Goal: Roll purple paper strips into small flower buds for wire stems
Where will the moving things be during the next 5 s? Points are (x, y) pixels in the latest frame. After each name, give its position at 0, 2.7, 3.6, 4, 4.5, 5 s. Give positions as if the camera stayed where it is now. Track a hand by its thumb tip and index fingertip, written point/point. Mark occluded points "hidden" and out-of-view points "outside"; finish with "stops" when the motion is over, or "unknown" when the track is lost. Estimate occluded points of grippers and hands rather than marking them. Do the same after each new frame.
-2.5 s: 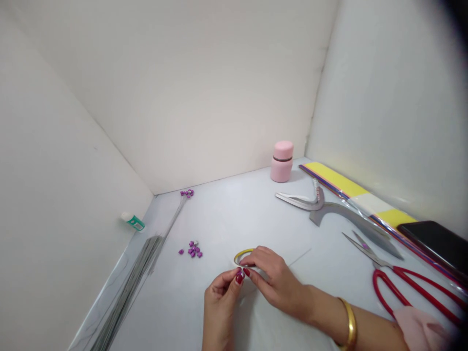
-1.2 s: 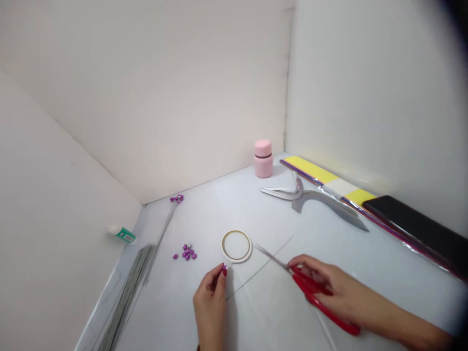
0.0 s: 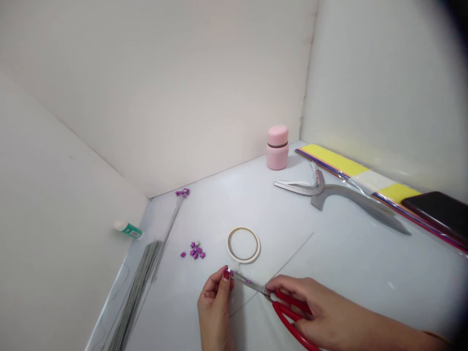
red-handled scissors: (282, 302) (360, 274) (351, 279) stops
purple paper flower bud: (229, 272) (248, 284) (257, 295) (259, 297) (262, 306) (255, 296)
left hand: (228, 272)/(225, 268) (247, 290)/(244, 282) (257, 298)/(260, 298) (257, 298)/(255, 293) (262, 304)/(259, 305) (255, 299)/(255, 299)
right hand: (309, 326)/(271, 305) (306, 278)/(293, 267) (258, 292)/(248, 289) (265, 295)/(262, 295) (266, 302)/(264, 308) (262, 299)/(260, 292)

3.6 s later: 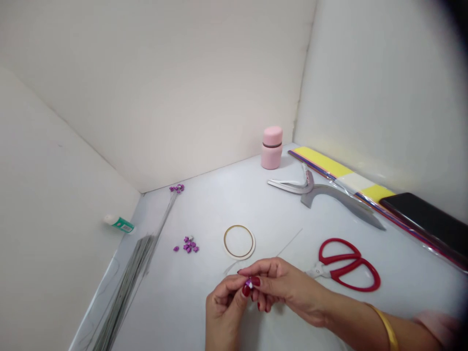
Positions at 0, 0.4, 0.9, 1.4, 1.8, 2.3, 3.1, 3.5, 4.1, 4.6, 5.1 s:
purple paper flower bud: (249, 283) (251, 284) (254, 293) (247, 284) (251, 285) (252, 283) (249, 279) stops
left hand: (249, 286)/(252, 285) (249, 286)/(247, 282) (254, 290)/(251, 293) (247, 287)/(247, 287) (250, 290)/(251, 290) (249, 288)/(252, 284) (249, 282)/(248, 277) (250, 281)/(250, 283) (247, 281)/(249, 282) (251, 287)/(246, 285) (249, 283)/(248, 275)
right hand: (251, 279)/(240, 278) (257, 281)/(254, 282) (257, 288)/(255, 295) (254, 285)/(252, 280) (254, 286)/(258, 281) (252, 281)/(256, 280) (251, 274)/(253, 276) (251, 274)/(254, 279) (251, 279)/(249, 279) (252, 286)/(251, 283) (251, 284)/(249, 278)

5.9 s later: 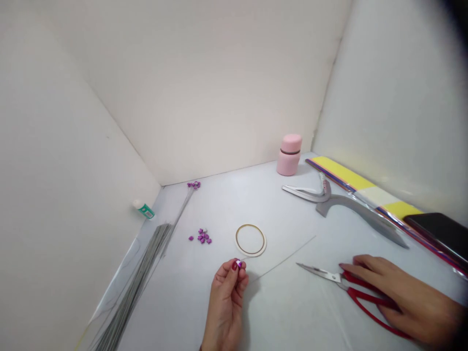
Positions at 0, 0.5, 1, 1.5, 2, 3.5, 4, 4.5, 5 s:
red-handled scissors: (355, 286) (319, 283) (277, 275) (277, 275) (278, 279) (330, 229) (340, 236) stops
purple paper flower bud: (239, 264) (237, 264) (235, 262) (235, 262) (235, 261) (239, 263) (256, 275) stops
left hand: (236, 267)/(235, 263) (236, 265)/(232, 264) (233, 264)/(229, 261) (233, 264)/(229, 261) (234, 263)/(230, 262) (240, 263)/(235, 261) (256, 276)/(251, 274) (262, 277)/(262, 276) (256, 274)/(251, 268)
right hand: (383, 299)/(341, 270) (315, 283)/(307, 271) (294, 290)/(262, 264) (292, 290)/(262, 265) (287, 288)/(260, 264) (330, 236)/(326, 222) (259, 276)/(250, 267) (261, 270)/(253, 276) (258, 275)/(253, 270)

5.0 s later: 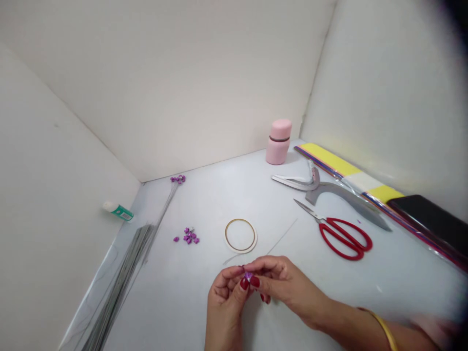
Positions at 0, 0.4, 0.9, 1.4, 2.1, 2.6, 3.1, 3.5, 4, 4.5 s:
purple paper flower bud: (248, 277) (251, 278) (251, 278) (251, 277) (251, 277) (248, 275) (245, 274) (248, 274) (250, 273) (238, 269)
left hand: (247, 278)/(242, 272) (255, 283)/(250, 274) (251, 280)/(248, 276) (251, 281)/(249, 280) (251, 282)/(250, 282) (247, 278)/(246, 278) (245, 281)/(245, 276) (248, 277)/(246, 275) (250, 276)/(246, 272) (238, 272)/(233, 267)
right hand: (249, 281)/(244, 274) (253, 277)/(254, 278) (254, 277)/(255, 275) (253, 280)/(252, 277) (255, 279)/(253, 279) (253, 274)/(252, 271) (251, 279)/(253, 276) (250, 282)/(256, 280) (253, 277)/(257, 275) (267, 308)/(280, 307)

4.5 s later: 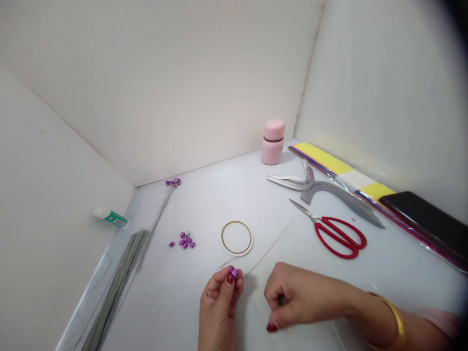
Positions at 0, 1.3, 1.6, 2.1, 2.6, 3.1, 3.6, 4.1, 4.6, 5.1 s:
purple paper flower bud: (235, 273) (189, 263) (187, 266) (203, 267) (243, 280) (240, 275) stops
single thin wire stem: (262, 258) (262, 258) (271, 276) hidden hidden hidden (250, 268) stops
left hand: (235, 276)/(230, 271) (190, 271)/(186, 269) (188, 272)/(184, 270) (202, 272)/(200, 266) (243, 280)/(244, 279) (240, 273)/(241, 275) (242, 273)/(244, 278) stops

